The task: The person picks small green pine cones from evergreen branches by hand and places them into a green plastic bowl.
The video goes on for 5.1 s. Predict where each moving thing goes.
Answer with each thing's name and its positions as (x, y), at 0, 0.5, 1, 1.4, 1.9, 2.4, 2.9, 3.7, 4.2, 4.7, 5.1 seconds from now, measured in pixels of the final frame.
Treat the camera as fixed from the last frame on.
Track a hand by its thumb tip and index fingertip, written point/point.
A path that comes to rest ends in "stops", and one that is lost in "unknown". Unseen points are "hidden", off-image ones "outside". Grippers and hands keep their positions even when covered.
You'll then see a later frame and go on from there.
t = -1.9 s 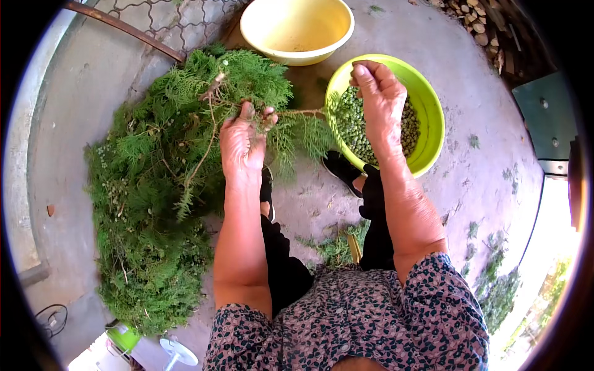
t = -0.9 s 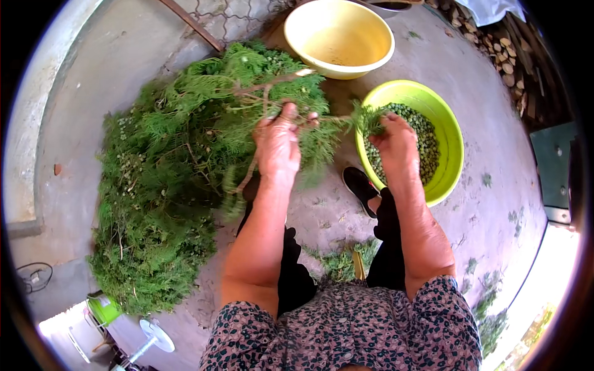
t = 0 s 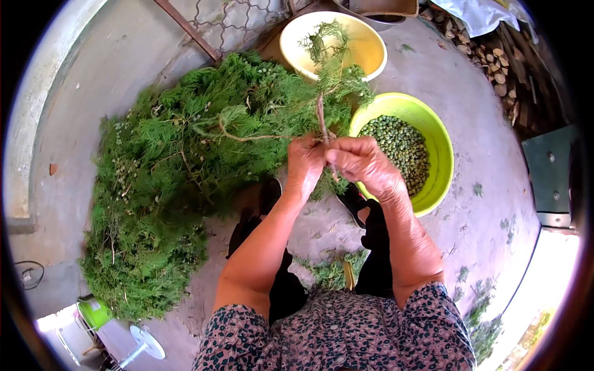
evergreen branch: (317, 116) (324, 102) (269, 124) (277, 131) (275, 129) (294, 129) (295, 127) (296, 129) (291, 133) (291, 135) (289, 123)
left hand: (329, 142)/(333, 144) (292, 139)/(296, 134) (251, 108)/(250, 107) (234, 114)/(238, 106) (269, 118)/(259, 111) (303, 141)/(301, 133) (290, 141)/(294, 131) (295, 143)/(294, 136) (278, 132)/(291, 115) (297, 139)/(311, 123) (288, 132)/(285, 120)
right hand: (329, 154)/(329, 162) (323, 155)/(328, 155) (291, 189)/(300, 189) (294, 186)/(300, 184) (284, 191)/(296, 192) (315, 143)/(324, 142) (311, 156)/(312, 161) (319, 144)/(323, 133) (335, 150)/(332, 158) (316, 145)/(318, 129) (349, 136)/(356, 127)

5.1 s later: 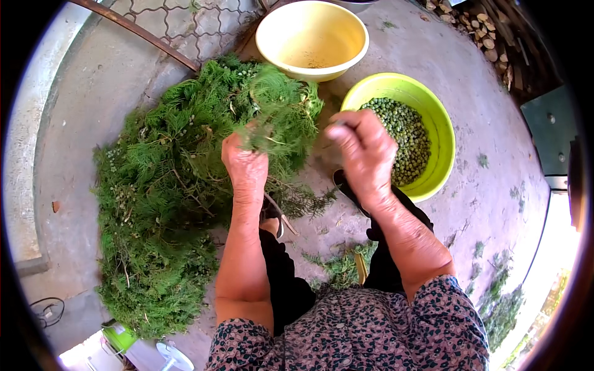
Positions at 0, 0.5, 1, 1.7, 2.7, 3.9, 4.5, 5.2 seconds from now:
evergreen branch: (269, 125) (276, 132) (284, 137) (293, 143) (275, 139) (283, 138) (251, 139) (256, 141)
left hand: (269, 135)/(264, 124) (278, 137)/(271, 128) (295, 142)/(288, 138) (300, 147)/(296, 138) (258, 132)/(257, 125) (278, 139)/(274, 134) (223, 134)/(228, 131) (234, 130)/(242, 125)
right hand: (331, 130)/(337, 120) (363, 100)/(364, 95) (328, 125)/(319, 109) (347, 99)/(346, 94) (385, 85)/(380, 85) (302, 144)/(295, 135) (310, 136)/(307, 131) (300, 153)/(301, 142)

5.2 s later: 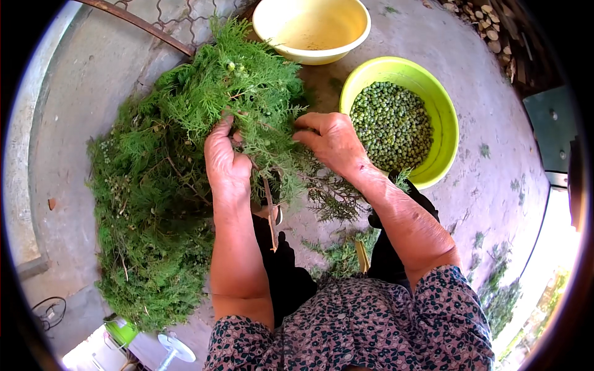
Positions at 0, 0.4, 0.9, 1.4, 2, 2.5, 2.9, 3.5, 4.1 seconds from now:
evergreen branch: (251, 125) (265, 119) (266, 122) (275, 118) (256, 122) (255, 118) (265, 116) (249, 119) (271, 122)
left hand: (228, 115)/(236, 109) (264, 124)/(258, 117) (256, 119)/(258, 113) (268, 121)/(270, 118) (241, 121)/(240, 120) (243, 117)/(246, 115) (258, 116)/(261, 115) (230, 120)/(231, 120) (257, 122)/(259, 123)
right hand: (298, 138)/(299, 126) (322, 102)/(323, 95) (325, 111)/(318, 103) (305, 127)/(294, 115) (327, 112)/(324, 110) (298, 144)/(294, 141) (296, 149)/(292, 142) (303, 138)/(303, 138) (317, 102)/(309, 101)

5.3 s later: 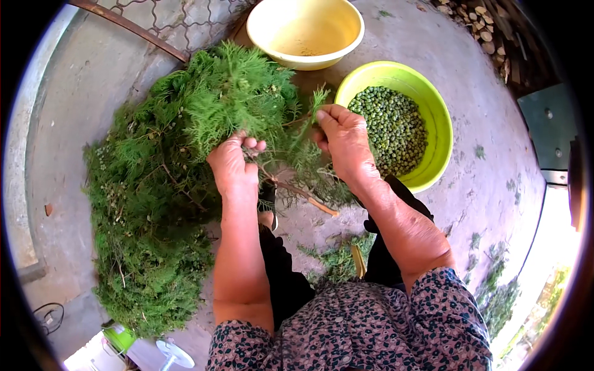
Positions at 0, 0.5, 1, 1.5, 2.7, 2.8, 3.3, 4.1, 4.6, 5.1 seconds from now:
evergreen branch: (252, 125) (251, 129) (280, 129) (281, 126) (257, 126) (266, 126) (288, 129) (287, 121) (281, 125) (284, 125)
left hand: (242, 128)/(239, 127) (247, 125)/(245, 126) (301, 124)/(291, 119) (282, 133)/(279, 127) (224, 124)/(237, 118) (232, 126)/(248, 119) (257, 129)/(276, 127) (267, 122)/(277, 124) (268, 123)/(274, 126) (269, 121)/(279, 129)
right hand: (317, 113)/(311, 116) (347, 85)/(337, 86) (306, 116)/(299, 115) (316, 106)/(308, 109) (362, 83)/(355, 76) (334, 93)/(328, 90) (303, 115)/(301, 106) (301, 126)/(298, 110) stops

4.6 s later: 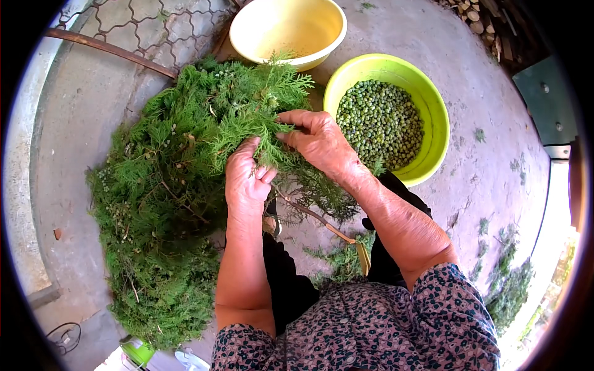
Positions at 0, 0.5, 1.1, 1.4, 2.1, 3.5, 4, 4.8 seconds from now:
evergreen branch: (265, 134) (267, 134) (262, 135) (260, 133) (270, 136) (254, 139) (261, 153) (251, 144)
left hand: (252, 134)/(259, 136) (253, 132)/(263, 139) (244, 131)/(254, 128) (238, 132)/(246, 135) (252, 141)/(259, 136) (251, 164)/(256, 161) (275, 158)/(268, 134) (245, 158)/(239, 135)
right hand: (280, 138)/(277, 124) (281, 135)/(278, 121) (284, 127)/(275, 122) (292, 117)/(284, 117) (285, 126)/(280, 117) (344, 79)/(343, 67) (309, 121)/(298, 108) (317, 99)/(312, 103)

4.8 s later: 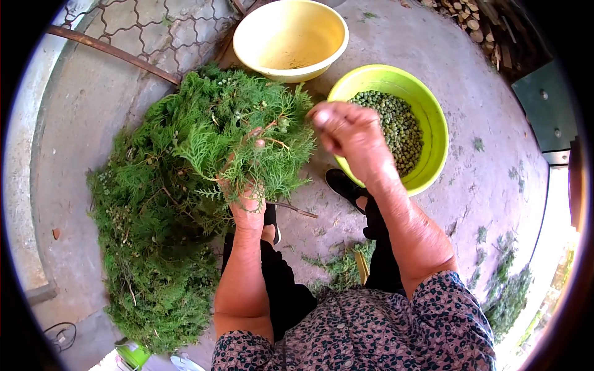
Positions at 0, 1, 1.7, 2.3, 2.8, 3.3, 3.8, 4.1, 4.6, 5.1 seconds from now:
evergreen branch: (255, 153) (274, 157) (267, 150) (275, 157) (255, 148) (264, 159) (270, 160) (259, 154) (269, 157) (268, 157)
left hand: (249, 167)/(243, 144) (277, 167)/(281, 143) (243, 159)/(244, 151) (270, 192)/(269, 179) (255, 183)/(249, 168) (264, 187)/(261, 173) (243, 161)/(255, 149) (230, 158)/(243, 154) (258, 185)/(255, 168) (249, 181)/(250, 166)
right hand: (321, 112)/(316, 115) (305, 124)/(305, 120) (323, 112)/(318, 108) (321, 128)/(310, 114) (354, 82)/(341, 92) (294, 125)/(297, 142) (319, 113)/(313, 128) (308, 121)/(304, 125) (294, 140)/(289, 125) (300, 144)/(287, 133)

